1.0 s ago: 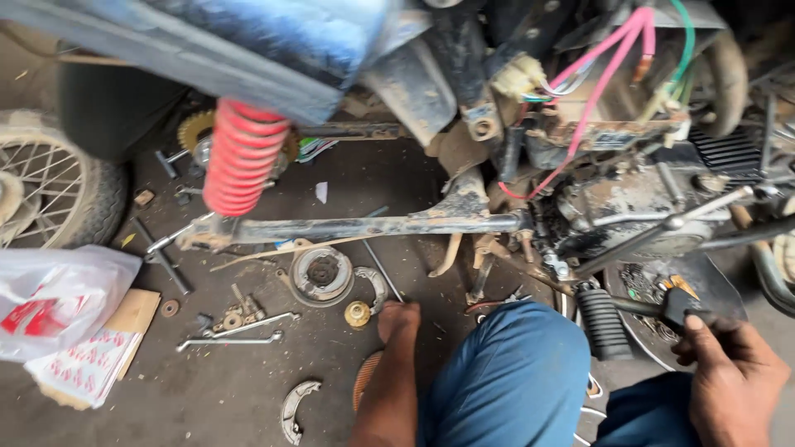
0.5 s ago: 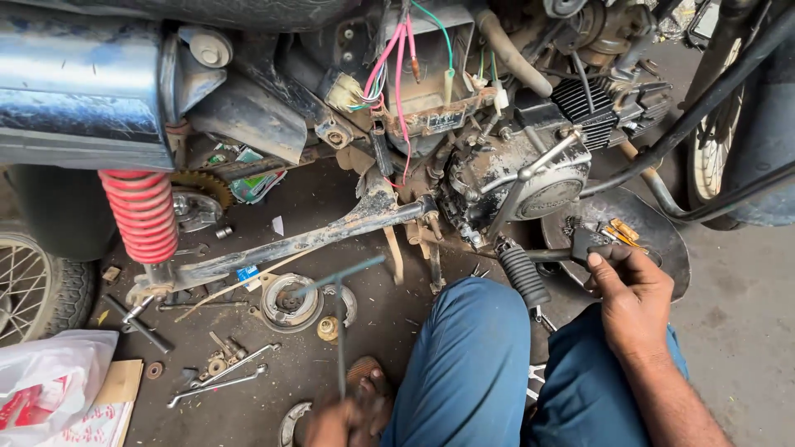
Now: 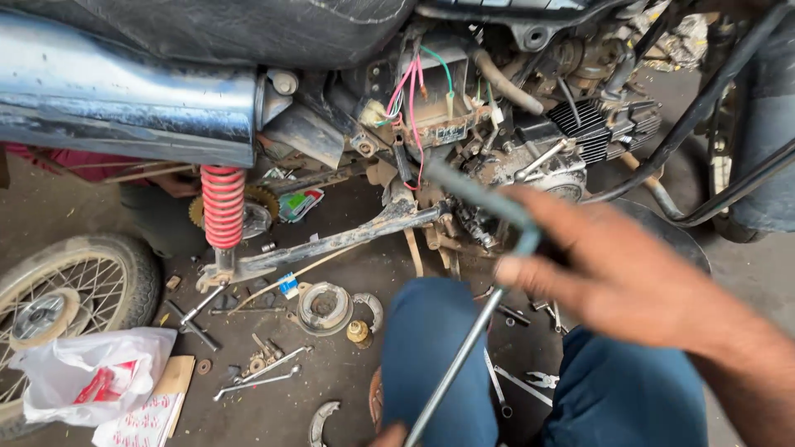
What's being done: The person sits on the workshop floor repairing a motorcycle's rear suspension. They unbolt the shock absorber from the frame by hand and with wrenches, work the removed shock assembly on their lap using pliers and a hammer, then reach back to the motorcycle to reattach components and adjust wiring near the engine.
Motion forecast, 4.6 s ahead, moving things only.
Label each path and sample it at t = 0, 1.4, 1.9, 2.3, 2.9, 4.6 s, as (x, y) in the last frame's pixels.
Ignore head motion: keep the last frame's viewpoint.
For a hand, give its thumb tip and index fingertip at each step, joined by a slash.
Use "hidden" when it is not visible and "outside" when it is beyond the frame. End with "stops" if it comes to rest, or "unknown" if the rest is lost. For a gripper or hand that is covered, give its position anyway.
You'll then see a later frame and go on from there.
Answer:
T-handle socket wrench with teal crossbar: (496, 297) (449, 167) (460, 99) (467, 153) (456, 112) (483, 89)
right hand: (502, 253)/(509, 201) (463, 180)/(486, 165) (496, 116)/(492, 69) (479, 155)/(499, 151) (482, 105)/(481, 84) (448, 113)/(428, 83)

